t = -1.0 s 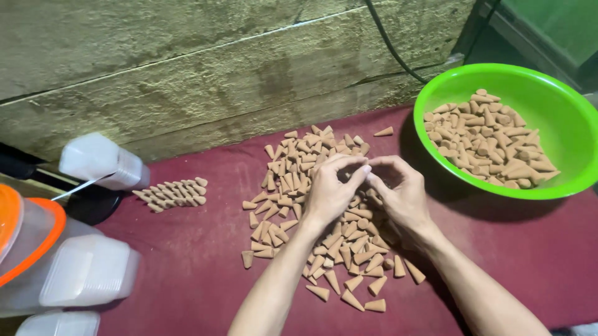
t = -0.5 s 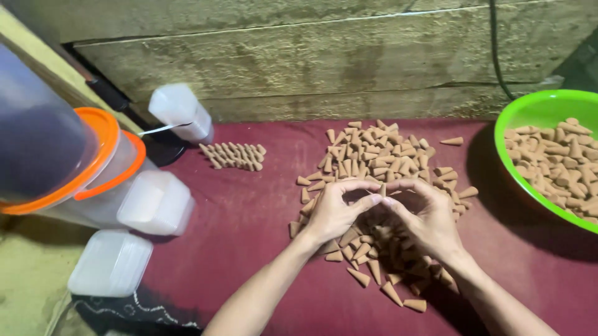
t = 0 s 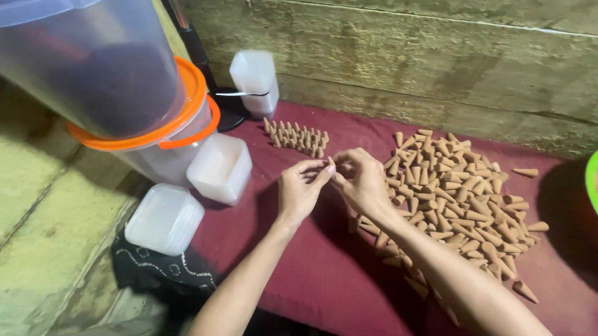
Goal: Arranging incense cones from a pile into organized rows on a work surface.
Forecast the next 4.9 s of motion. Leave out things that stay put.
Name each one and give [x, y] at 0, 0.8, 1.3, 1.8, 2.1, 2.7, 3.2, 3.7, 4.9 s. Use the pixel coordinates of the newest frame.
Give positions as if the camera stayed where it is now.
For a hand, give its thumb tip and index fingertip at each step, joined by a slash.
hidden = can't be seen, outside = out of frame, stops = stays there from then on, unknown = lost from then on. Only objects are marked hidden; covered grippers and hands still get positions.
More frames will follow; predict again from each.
brown incense cone: [331, 163] [275, 146] [277, 146] hidden hidden hidden hidden hidden [285, 148]
left hand: [334, 169]/[327, 162] [278, 185]/[279, 166] [280, 187]/[279, 163] [279, 185]/[277, 163] [279, 186]/[278, 164] stops
right hand: [327, 175]/[329, 161] [277, 155]/[277, 144] [280, 154]/[279, 143] [274, 154]/[281, 148] [283, 153]/[288, 149] [283, 153]/[290, 148] [284, 152]/[289, 148] [283, 154]/[290, 149] [281, 156]/[289, 152]

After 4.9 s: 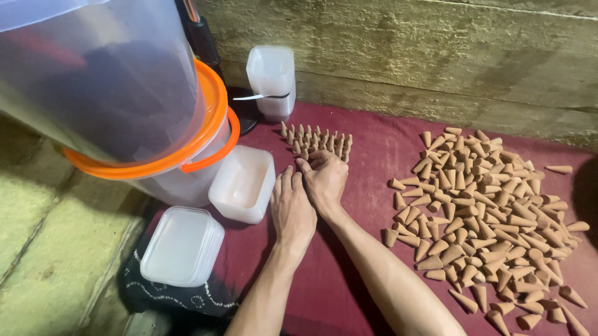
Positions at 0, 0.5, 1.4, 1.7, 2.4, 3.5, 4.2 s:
brown incense cone: hidden hidden hidden hidden hidden [396, 170] [312, 159]
left hand: [299, 196]/[301, 175] [352, 196]/[348, 179] [476, 213]/[484, 209] [473, 236]/[486, 235] [478, 235]/[478, 225] [399, 174]/[395, 165] [309, 175]/[307, 161]
right hand: [299, 163]/[308, 157] [363, 184]/[367, 177] [522, 221]/[525, 213] [527, 222]/[525, 211] [519, 226]/[524, 215] [397, 182]/[399, 168] [311, 162]/[313, 156]

